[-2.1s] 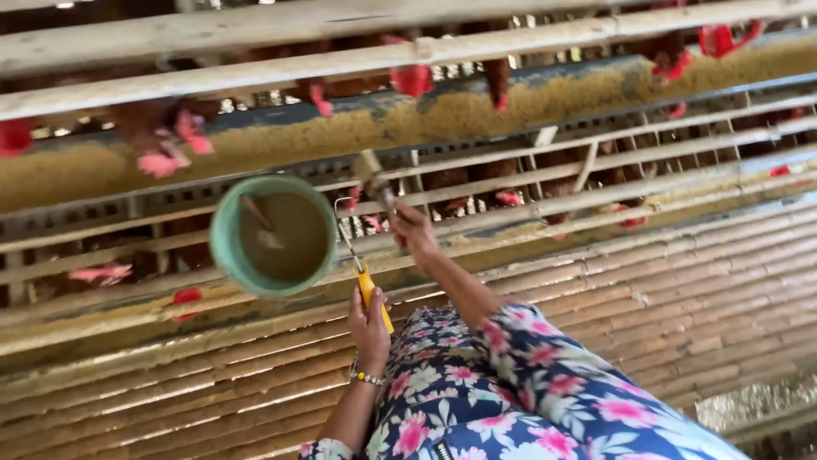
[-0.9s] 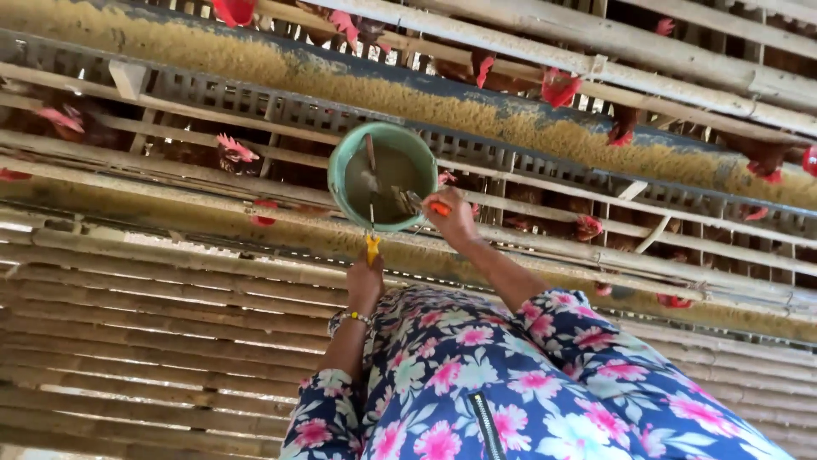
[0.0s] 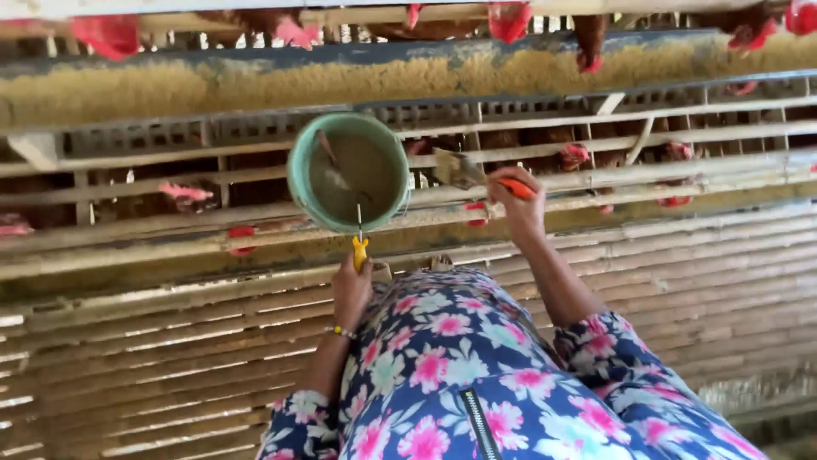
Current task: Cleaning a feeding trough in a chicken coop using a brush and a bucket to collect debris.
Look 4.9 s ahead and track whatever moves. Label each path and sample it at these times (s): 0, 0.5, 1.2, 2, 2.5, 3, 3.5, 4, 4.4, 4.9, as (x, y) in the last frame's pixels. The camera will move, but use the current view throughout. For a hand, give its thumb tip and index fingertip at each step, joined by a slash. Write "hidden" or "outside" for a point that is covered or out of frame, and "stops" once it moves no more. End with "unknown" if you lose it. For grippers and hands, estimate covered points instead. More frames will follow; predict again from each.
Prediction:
orange-handled brush: (485, 179) (479, 195) (500, 194) (507, 183) (590, 175) (572, 178) (529, 147) (559, 137) (419, 148) (418, 161)
yellow-handled metal hook tool: (360, 241) (359, 232) (364, 224) (421, 204) (503, 203) (515, 199) (468, 204) (436, 211) (411, 229) (414, 226)
left hand: (369, 258)/(358, 254) (366, 252)/(353, 244) (370, 242)/(357, 236) (433, 227)/(416, 217) (514, 224)/(494, 216) (533, 218)/(511, 214) (484, 217)/(462, 219) (451, 228)/(434, 222) (424, 245)/(414, 243) (426, 243)/(411, 239)
right hand: (488, 187)/(492, 175) (473, 195)/(478, 195) (493, 194)/(494, 192) (489, 188)/(483, 198) (580, 182)/(586, 175) (545, 189)/(547, 183) (520, 156)/(519, 160) (562, 139)/(562, 137) (423, 159)/(418, 144) (417, 162)/(417, 159)

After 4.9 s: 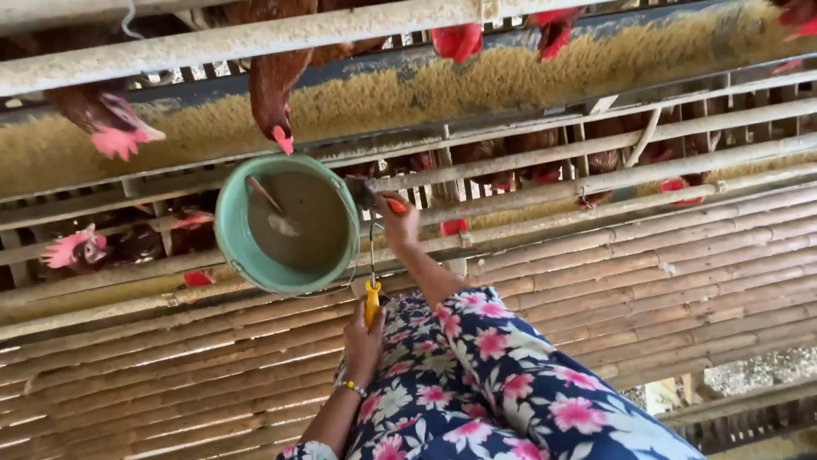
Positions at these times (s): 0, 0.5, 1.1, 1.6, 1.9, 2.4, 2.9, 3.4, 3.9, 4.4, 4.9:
orange-handled brush: (378, 199) (371, 210) (355, 252) (402, 199) (455, 192) (527, 176) (570, 163) (506, 200) (547, 210) (663, 184) (621, 197)
yellow-handled metal hook tool: (373, 284) (330, 303) (332, 291) (343, 287) (357, 286) (414, 267) (466, 253) (478, 242) (504, 254) (580, 236) (619, 226)
left hand: (384, 308)/(372, 295) (346, 334)/(341, 318) (347, 316)/(333, 298) (360, 318)/(346, 301) (372, 320)/(355, 302) (424, 297)/(410, 278) (479, 282)/(461, 264) (492, 272)/(474, 256) (511, 282)/(493, 265) (598, 261)/(568, 251) (641, 248)/(608, 239)
right hand: (376, 201)/(377, 197) (395, 216)/(382, 214) (365, 263)/(358, 255) (399, 205)/(405, 197) (456, 197)/(448, 192) (524, 180)/(528, 170) (584, 162)/(567, 163) (508, 204)/(505, 200) (541, 217)/(543, 211) (664, 186)/(665, 181) (627, 205)/(622, 200)

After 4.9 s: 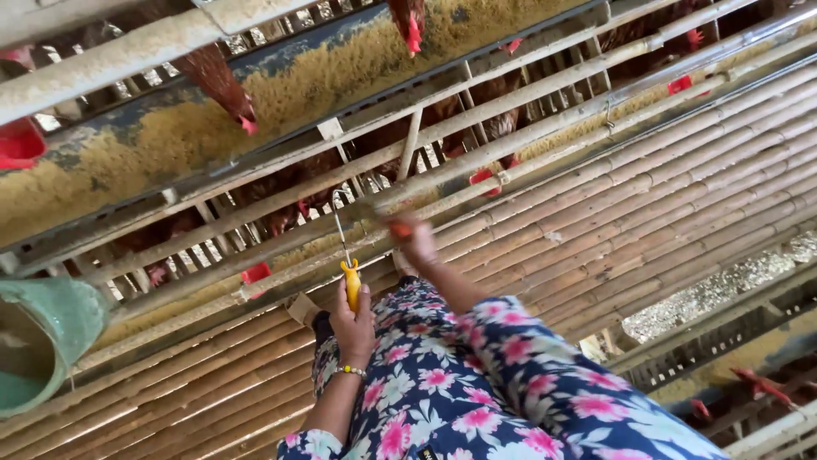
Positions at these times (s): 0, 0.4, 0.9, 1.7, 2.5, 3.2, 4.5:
orange-handled brush: (383, 220) (389, 165) (370, 169) (439, 119) (427, 189) (461, 177) (340, 229)
yellow-handled metal hook tool: (350, 264) (352, 259) (338, 249) (356, 245) (396, 230) (366, 254) (224, 342)
left hand: (366, 286)/(349, 278) (371, 281)/(352, 276) (359, 269)/(339, 267) (376, 266)/(357, 260) (414, 255)/(394, 243) (383, 276)/(365, 267) (238, 365)/(228, 352)
right hand: (391, 227)/(386, 221) (387, 175)/(387, 167) (364, 172)/(367, 169) (440, 146)/(444, 133) (433, 199)/(432, 196) (461, 196)/(462, 188) (335, 240)/(334, 235)

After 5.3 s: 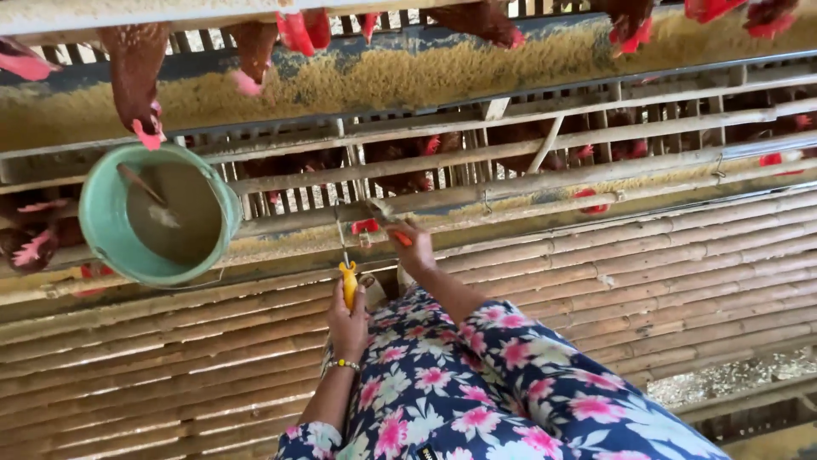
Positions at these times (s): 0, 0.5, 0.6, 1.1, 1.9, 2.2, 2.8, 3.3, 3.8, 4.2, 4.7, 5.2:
orange-handled brush: (389, 224) (458, 203) (413, 209) (343, 232) (149, 238) (161, 258) (260, 232) (316, 226) (352, 220) (263, 239) (266, 244) (284, 244)
yellow-handled metal hook tool: (347, 266) (326, 268) (308, 270) (219, 290) (145, 285) (149, 282) (185, 286) (187, 292) (199, 293) (204, 299) stops
left hand: (366, 287)/(347, 279) (344, 290)/(326, 284) (326, 294)/(307, 287) (227, 320)/(218, 302) (150, 311)/(151, 295) (155, 311)/(158, 292) (195, 312)/(188, 296) (198, 319)/(193, 308) (209, 319)/(204, 309) (217, 325)/(208, 317) (220, 326)/(212, 318) (225, 324)/(215, 313)
right hand: (386, 234)/(384, 229) (453, 213)/(452, 205) (404, 223)/(406, 211) (338, 232)/(344, 225) (152, 249)/(149, 239) (172, 267)/(163, 263) (259, 237)/(256, 232) (312, 232)/(311, 226) (349, 227)/(349, 220) (257, 244)/(256, 236) (267, 251)/(260, 245) (270, 253)/(269, 243)

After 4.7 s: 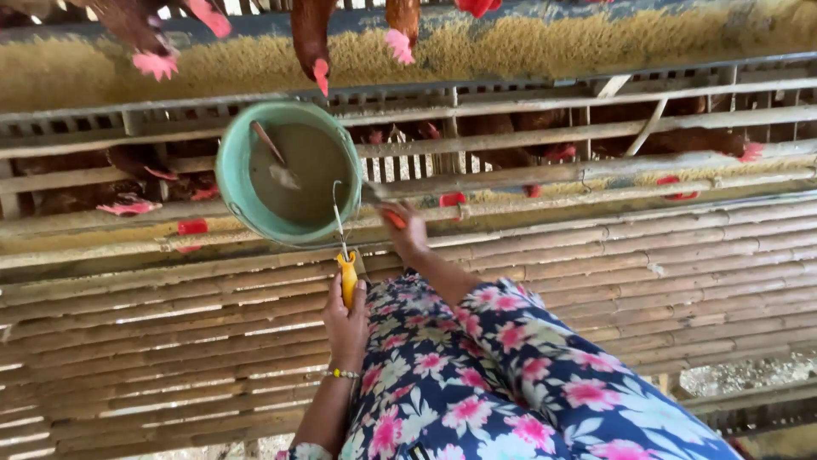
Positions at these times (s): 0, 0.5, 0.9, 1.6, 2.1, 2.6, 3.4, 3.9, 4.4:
orange-handled brush: (382, 208) (409, 208) (403, 195) (411, 186) (424, 153) (414, 161) (475, 161) (425, 164) (469, 160)
yellow-handled metal hook tool: (346, 256) (349, 256) (345, 261) (353, 258) (349, 246) (351, 242) (350, 240) stops
left hand: (364, 283)/(347, 275) (369, 281)/(350, 271) (363, 287)/(347, 276) (370, 282)/(353, 272) (366, 271)/(351, 260) (368, 271)/(358, 255) (368, 269)/(358, 256) (367, 265)/(355, 251) (361, 268)/(350, 252)
right hand: (381, 215)/(377, 208) (395, 216)/(394, 207) (409, 212)/(404, 204) (407, 183)/(415, 183) (421, 155)/(424, 153) (417, 161)/(425, 162) (472, 167)/(466, 164) (427, 182)/(419, 175) (464, 167)/(463, 165)

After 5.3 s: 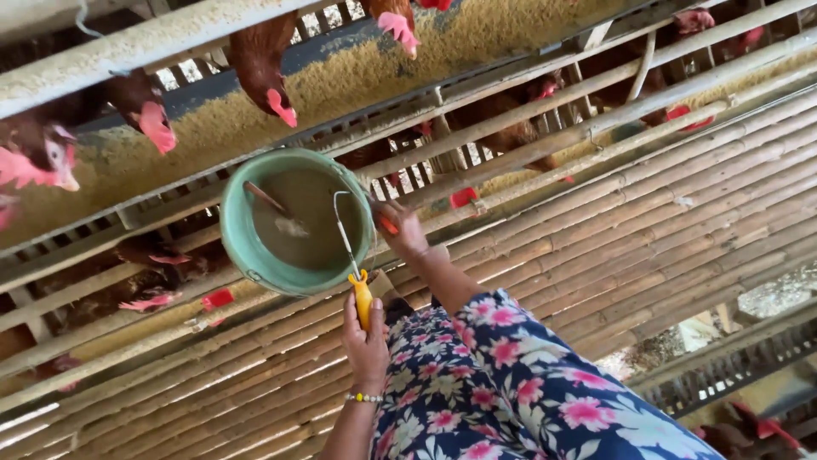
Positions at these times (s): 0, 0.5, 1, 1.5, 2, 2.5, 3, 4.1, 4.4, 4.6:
orange-handled brush: (382, 217) (382, 209) (494, 187) (526, 170) (492, 180) (479, 144) (575, 92) (636, 89) (509, 187) (570, 159)
yellow-handled metal hook tool: (357, 275) (353, 274) (360, 275) (424, 250) (504, 191) (496, 196) (503, 195) (510, 199) (521, 194) (518, 204)
left hand: (379, 304)/(365, 286) (371, 305)/(356, 285) (375, 312)/(360, 287) (438, 284)/(426, 265) (528, 226)/(505, 211) (525, 223)/(495, 212) (532, 221)/(505, 210) (537, 226)/(509, 215) (545, 224)/(521, 212) (540, 231)/(514, 221)
right hand: (388, 217)/(381, 199) (375, 213)/(369, 198) (486, 210)/(485, 199) (529, 173)/(532, 165) (501, 187)/(497, 178) (482, 161)/(474, 169) (574, 109)/(559, 111) (627, 95)/(630, 92) (515, 195)/(513, 187) (565, 177)/(565, 170)

